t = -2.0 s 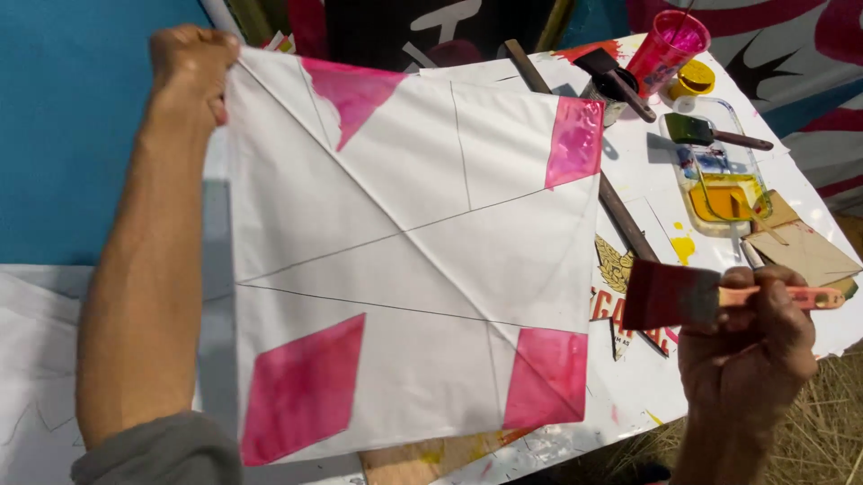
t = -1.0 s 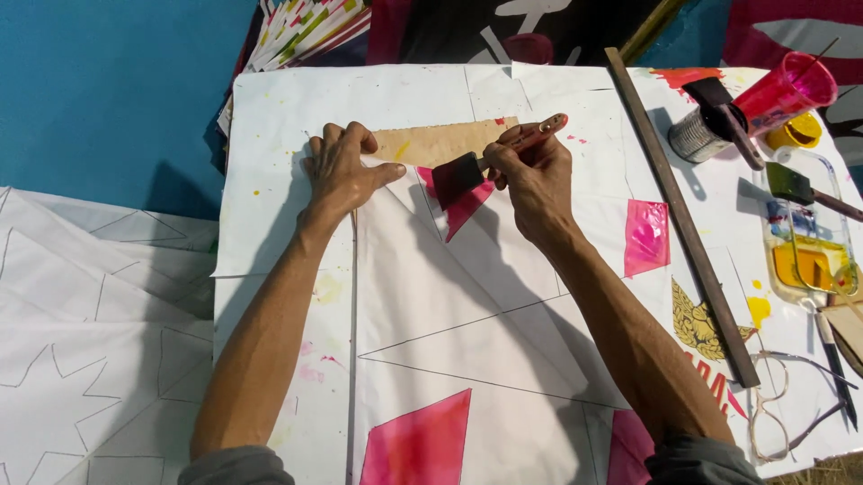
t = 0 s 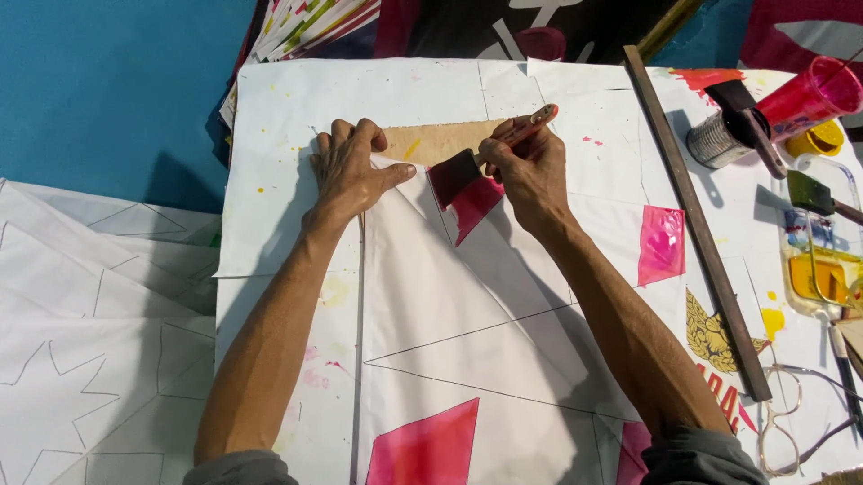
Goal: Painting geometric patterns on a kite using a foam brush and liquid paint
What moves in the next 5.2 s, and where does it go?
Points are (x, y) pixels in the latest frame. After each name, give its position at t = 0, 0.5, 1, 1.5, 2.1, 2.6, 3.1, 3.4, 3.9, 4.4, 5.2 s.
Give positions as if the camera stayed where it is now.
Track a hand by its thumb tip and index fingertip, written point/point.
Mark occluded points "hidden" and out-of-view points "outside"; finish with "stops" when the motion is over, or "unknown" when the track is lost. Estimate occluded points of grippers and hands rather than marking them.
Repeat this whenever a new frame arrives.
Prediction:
red foam brush with light wooden handle: (487, 158) (483, 151) (486, 150) (491, 173) (493, 185) (497, 195) (502, 200) (503, 203) (506, 186) (513, 183) (537, 166)
right hand: (483, 141)/(490, 133) (478, 137)/(485, 129) (482, 135)/(490, 128) (486, 161)/(495, 152) (490, 174)/(499, 168) (492, 184)/(503, 178) (494, 189)/(507, 184) (494, 193)/(507, 191) (500, 175)/(512, 170) (503, 174)/(512, 169) (531, 153)/(542, 151)

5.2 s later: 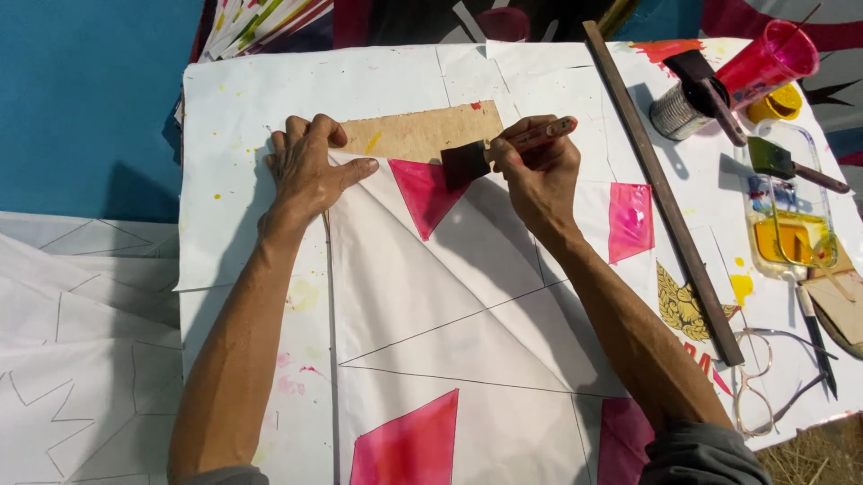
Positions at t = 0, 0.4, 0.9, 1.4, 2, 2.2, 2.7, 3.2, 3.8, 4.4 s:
white kite with pink shapes: (488, 330) (486, 327) (479, 323) (473, 320) (472, 316) (470, 317) (466, 311) (467, 311) (466, 297) (463, 282)
red foam brush with light wooden handle: (500, 150) (573, 130) (790, 411) (729, 450) (730, 437) (729, 436) (727, 434) (720, 432) (716, 432) (713, 430)
left hand: (374, 167)/(343, 148) (363, 159)/(342, 147) (322, 160)/(327, 147) (317, 161)/(318, 147) (312, 150)/(316, 152) (313, 144)/(314, 139) (318, 139)/(306, 129) (320, 139)/(311, 133) (327, 124)/(316, 118) (317, 117)/(308, 109)
right hand: (493, 137)/(504, 133) (572, 123)/(586, 117) (824, 415)/(833, 417) (751, 461)/(762, 466) (749, 452)/(763, 454) (748, 448)/(763, 453) (746, 447)/(763, 448) (740, 442)/(761, 445) (737, 444)/(749, 440) (736, 442)/(745, 436)

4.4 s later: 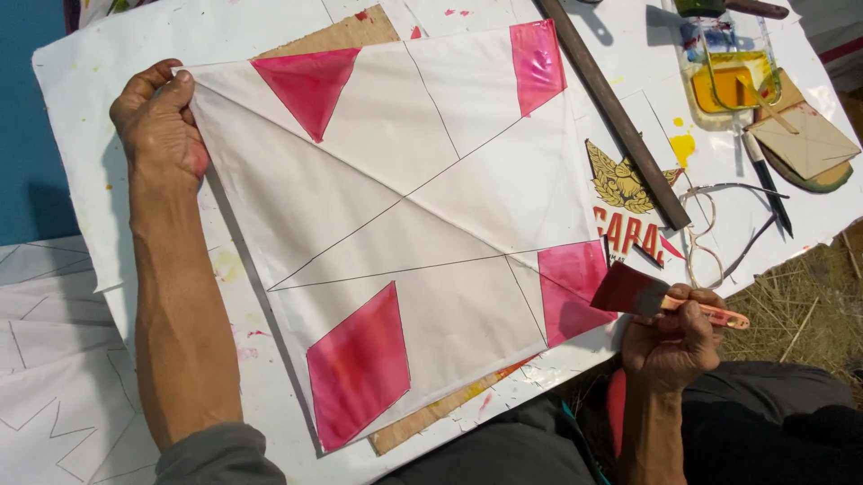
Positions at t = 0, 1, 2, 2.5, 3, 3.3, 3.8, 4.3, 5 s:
white kite with pink shapes: (410, 218) (416, 222) (412, 229) (411, 232) (410, 236) (410, 240) (410, 243) (406, 243) (405, 233)
red foam brush with light wooden handle: (666, 300) (661, 278) (659, 258) (651, 216) (613, 179) (613, 189) (609, 205) (620, 229) (709, 125)
left hand: (194, 76)/(178, 70) (201, 83)/(184, 70) (202, 87)/(190, 76) (203, 87)/(191, 79) (203, 88)/(193, 74) (203, 89)/(190, 75) (199, 98)/(188, 80) stops
right hand: (688, 306)/(696, 298) (690, 279)/(693, 271) (693, 261)/(695, 250) (684, 213)/(679, 205) (638, 170)/(631, 171) (642, 181)/(639, 180) (637, 194)/(635, 191) (646, 218)/(646, 214) (774, 133)/(770, 128)

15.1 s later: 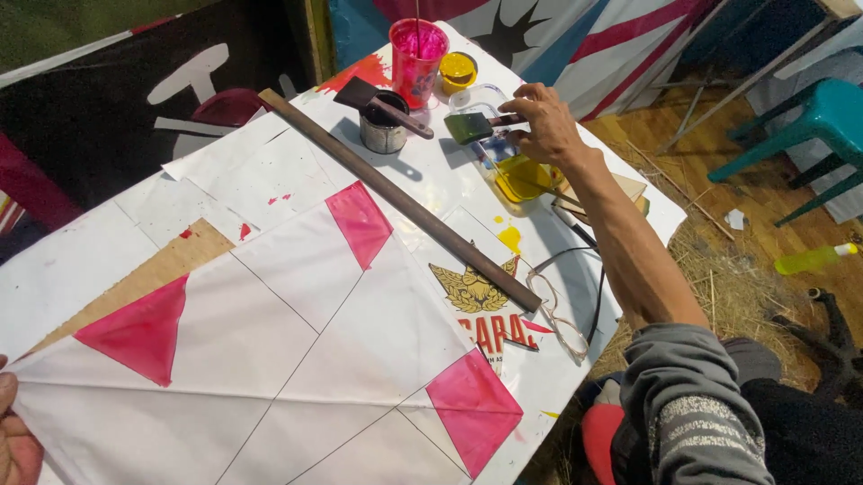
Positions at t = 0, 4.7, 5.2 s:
green foam brush with dark handle: (494, 123) (605, 153) (604, 156)
left hand: (14, 377)/(8, 363) (38, 380)/(37, 361) (5, 376)/outside
right hand: (512, 136)/(502, 111) (629, 147)/(631, 148) (630, 151)/(636, 149)

